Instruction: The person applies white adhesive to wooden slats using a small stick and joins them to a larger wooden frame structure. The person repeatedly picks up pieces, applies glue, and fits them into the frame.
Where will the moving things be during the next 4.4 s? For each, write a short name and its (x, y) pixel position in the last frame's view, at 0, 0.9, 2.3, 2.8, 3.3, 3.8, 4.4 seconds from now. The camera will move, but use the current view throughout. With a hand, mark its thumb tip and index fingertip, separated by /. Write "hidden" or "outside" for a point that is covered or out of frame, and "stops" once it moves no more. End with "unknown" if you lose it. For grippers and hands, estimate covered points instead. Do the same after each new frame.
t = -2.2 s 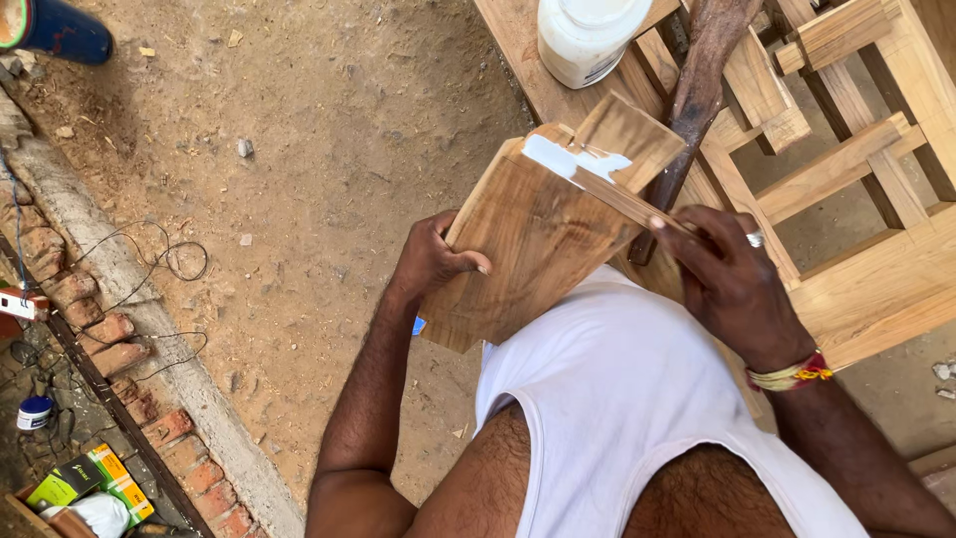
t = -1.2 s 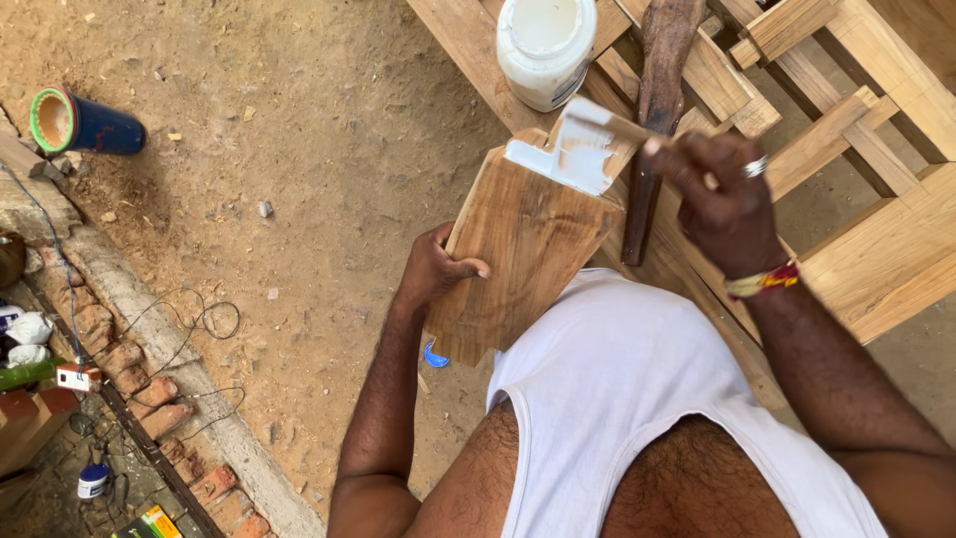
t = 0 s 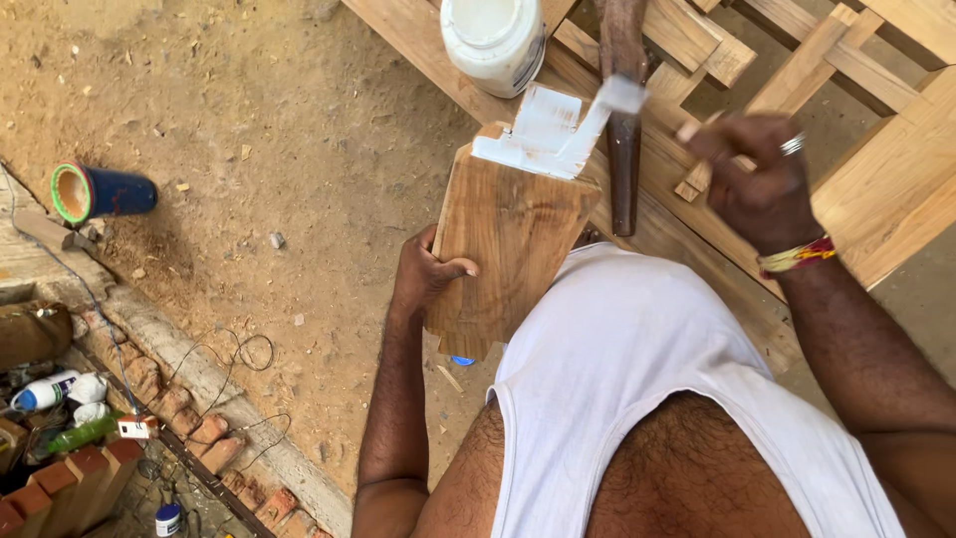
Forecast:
wooden board with tenons: (515, 232) (518, 235) (519, 245) (521, 247) (521, 247) (534, 240) (537, 227)
small wooden glue stick: (660, 114) (578, 153) (665, 237) (684, 234) (659, 228) (694, 214) (669, 179)
left hand: (481, 270)/(461, 235) (485, 273)/(462, 236) (479, 278)/(473, 244) (481, 281)/(471, 247) (483, 282)/(472, 247) (503, 271)/(480, 239) (526, 266)/(494, 242)
right hand: (714, 142)/(685, 137) (653, 165)/(620, 151) (714, 258)/(699, 239) (727, 264)/(724, 246) (694, 258)/(687, 244) (738, 247)/(723, 228) (717, 215)/(707, 199)

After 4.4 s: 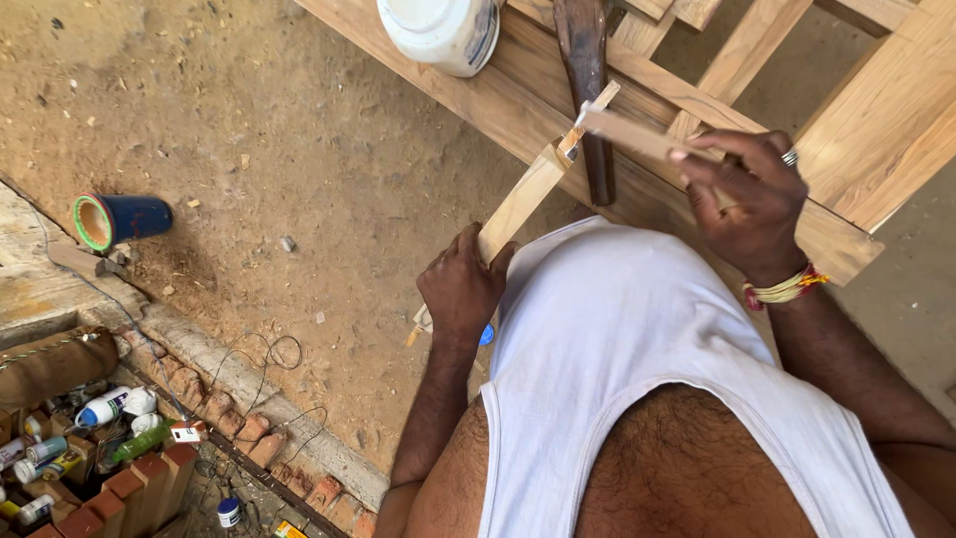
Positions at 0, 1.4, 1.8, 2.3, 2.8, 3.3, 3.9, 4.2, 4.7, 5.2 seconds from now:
wooden board with tenons: (518, 206) (517, 212) (515, 213) (512, 216) (510, 210) (459, 196) (418, 166) (406, 163) (379, 173) (413, 165)
small wooden glue stick: (639, 139) (608, 179) (595, 172) (560, 189) (615, 163) (734, 98) (542, 205) (492, 210) (597, 164) (645, 64)
left hand: (513, 247)/(478, 227) (515, 251)/(479, 234) (513, 252)/(477, 234) (514, 254)/(478, 236) (511, 248)/(473, 231) (435, 225)/(452, 211) (374, 140)/(363, 150) (354, 142)/(341, 153) (326, 165)/(315, 176) (395, 201)/(387, 174)
right hand: (693, 169)/(678, 154) (640, 211)/(633, 186) (625, 211)/(615, 177) (601, 221)/(587, 194) (652, 200)/(645, 173) (760, 146)/(767, 118) (595, 189)/(576, 186) (563, 213)/(527, 201) (673, 144)/(643, 147) (699, 104)/(696, 92)

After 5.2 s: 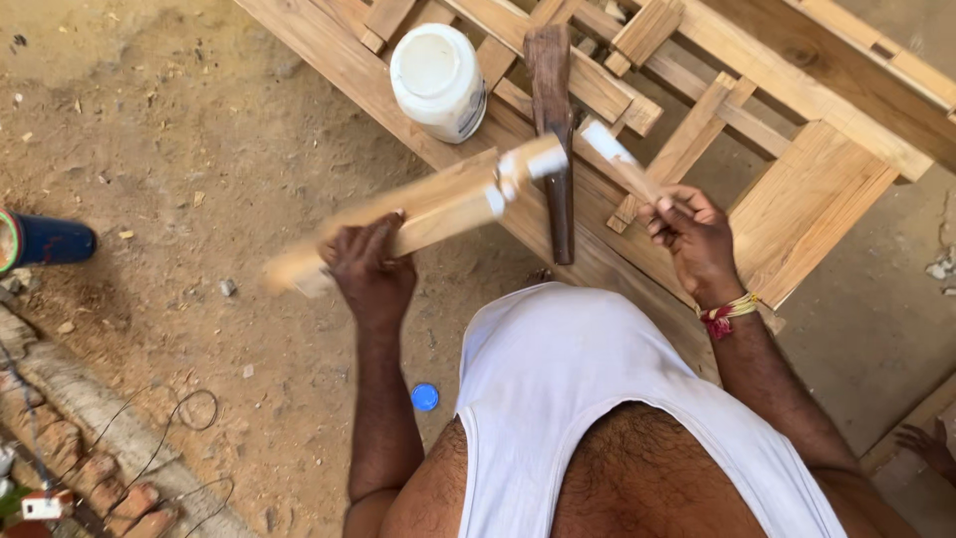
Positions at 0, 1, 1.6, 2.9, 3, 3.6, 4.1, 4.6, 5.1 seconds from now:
wooden board with tenons: (423, 212) (474, 303) (451, 311) (434, 305) (437, 298) (466, 270) (475, 269) (475, 260) (482, 259)
small wooden glue stick: (624, 164) (442, 151) (422, 140) (531, 56) (534, 72) (496, 149) (478, 189) (536, 203) (521, 187)
left hand: (399, 242)/(399, 216) (507, 370)/(448, 353) (441, 285)/(463, 285) (387, 326)/(408, 348) (387, 317)/(406, 342) (417, 261)/(436, 282) (432, 264)/(443, 290) (424, 268)/(432, 296) (432, 269)/(441, 294)
right hand: (665, 202)/(662, 192) (494, 212)/(476, 217) (476, 165)/(466, 171) (585, 36)/(583, 37) (584, 58)/(581, 59) (545, 122)/(536, 121) (524, 177)/(495, 182) (596, 206)/(560, 202) (582, 198)/(544, 193)

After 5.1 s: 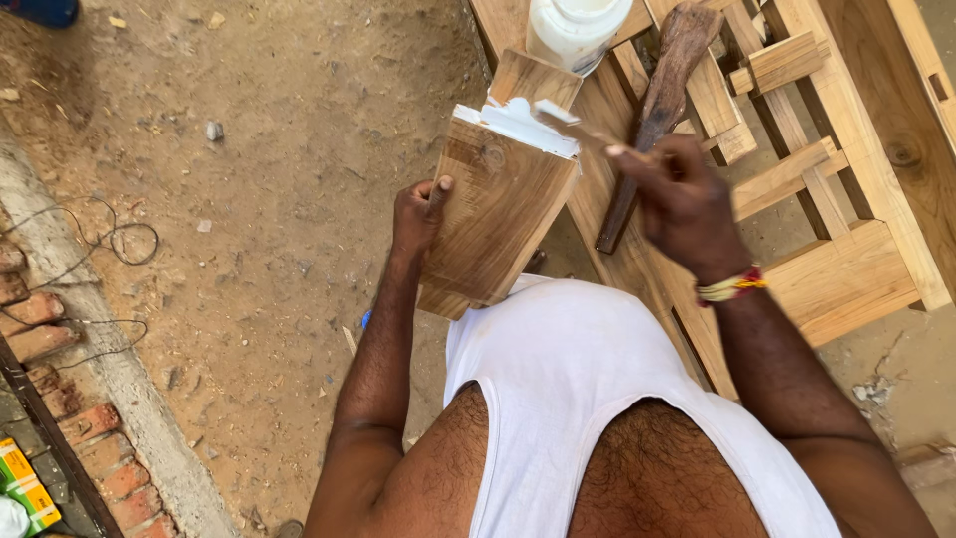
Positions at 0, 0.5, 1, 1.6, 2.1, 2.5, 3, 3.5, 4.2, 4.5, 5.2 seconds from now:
small wooden glue stick: (590, 133) (573, 156) (601, 160) (555, 73) (545, 97) (576, 129) (587, 117) (587, 109) (612, 93) (665, 143) (664, 118)
left hand: (448, 180)/(441, 211) (455, 179)/(442, 215) (450, 175)/(437, 210) (451, 179)/(437, 215) (453, 178)/(439, 213) (453, 176)/(437, 211) (456, 175)/(440, 210) (458, 174)/(435, 209) (460, 171)/(444, 205) (463, 169)/(453, 202) (468, 173)/(446, 206)
right hand: (643, 174)/(613, 149) (634, 205)/(601, 174) (657, 183)/(627, 162) (617, 95)/(587, 71) (612, 104)/(572, 95) (643, 144)/(607, 132) (640, 135)/(612, 119) (644, 132)/(609, 109) (675, 118)/(644, 102) (699, 177)/(683, 161) (688, 152)/(674, 130)

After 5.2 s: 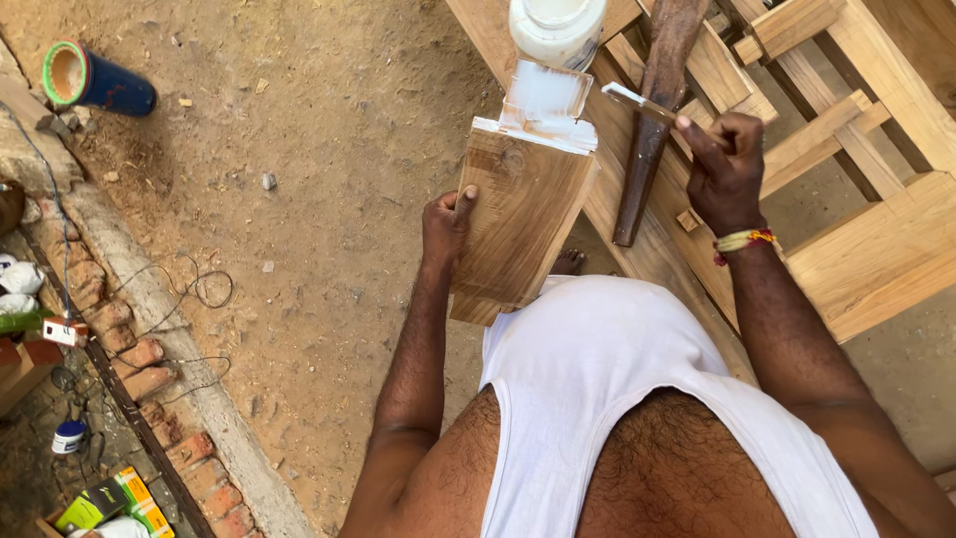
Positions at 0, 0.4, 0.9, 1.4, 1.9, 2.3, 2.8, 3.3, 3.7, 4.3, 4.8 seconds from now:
wooden board with tenons: (523, 202) (543, 189) (556, 180) (560, 176) (543, 176) (444, 195) (351, 138) (821, 50) outside outside outside
small wooden glue stick: (654, 109) (666, 121) (637, 138) (699, 74) (693, 12) (584, 25) (583, 28) (619, 25) (651, 22) stops
left hand: (475, 189)/(460, 223) (532, 225)/(497, 228) (551, 233)/(517, 223) (551, 232)/(518, 227) (531, 226)/(500, 224) (418, 221)/(407, 224) (309, 198)/(322, 194) (710, 14)/(674, 26) outside outside outside
right hand: (697, 135)/(674, 117) (705, 152)/(705, 123) (697, 171)/(658, 150) (738, 116)/(714, 98) (739, 79)/(724, 39) (623, 49)/(610, 32) (617, 36)/(637, 17) (907, 262)/(952, 250) outside outside outside

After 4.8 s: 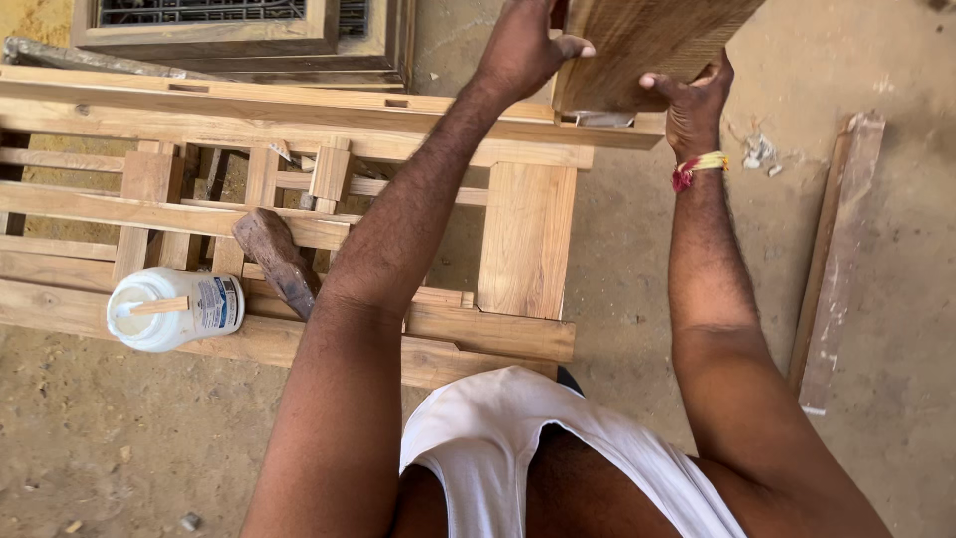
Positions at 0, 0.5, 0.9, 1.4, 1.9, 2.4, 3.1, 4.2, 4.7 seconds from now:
wooden board with tenons: (645, 48) (647, 63) (637, 67) (624, 85) (591, 105) (591, 105) (591, 105) hidden hidden
left hand: (588, 43)/(572, 0) (592, 59)/(578, 7) (576, 82)/(561, 22) (565, 86)/(559, 34) (451, 135)/(458, 90) (451, 140)/(459, 94) (441, 147)/(441, 98) (274, 423)/(273, 419) (155, 479)/(158, 468)
right hand: (643, 79)/(681, 30) (638, 91)/(675, 50) (641, 111)/(660, 79) (673, 145)/(666, 143) (601, 127)/(617, 117) (587, 116)/(587, 103) (565, 177)/(550, 171) (370, 350)/(360, 323) (259, 360)/(248, 323)

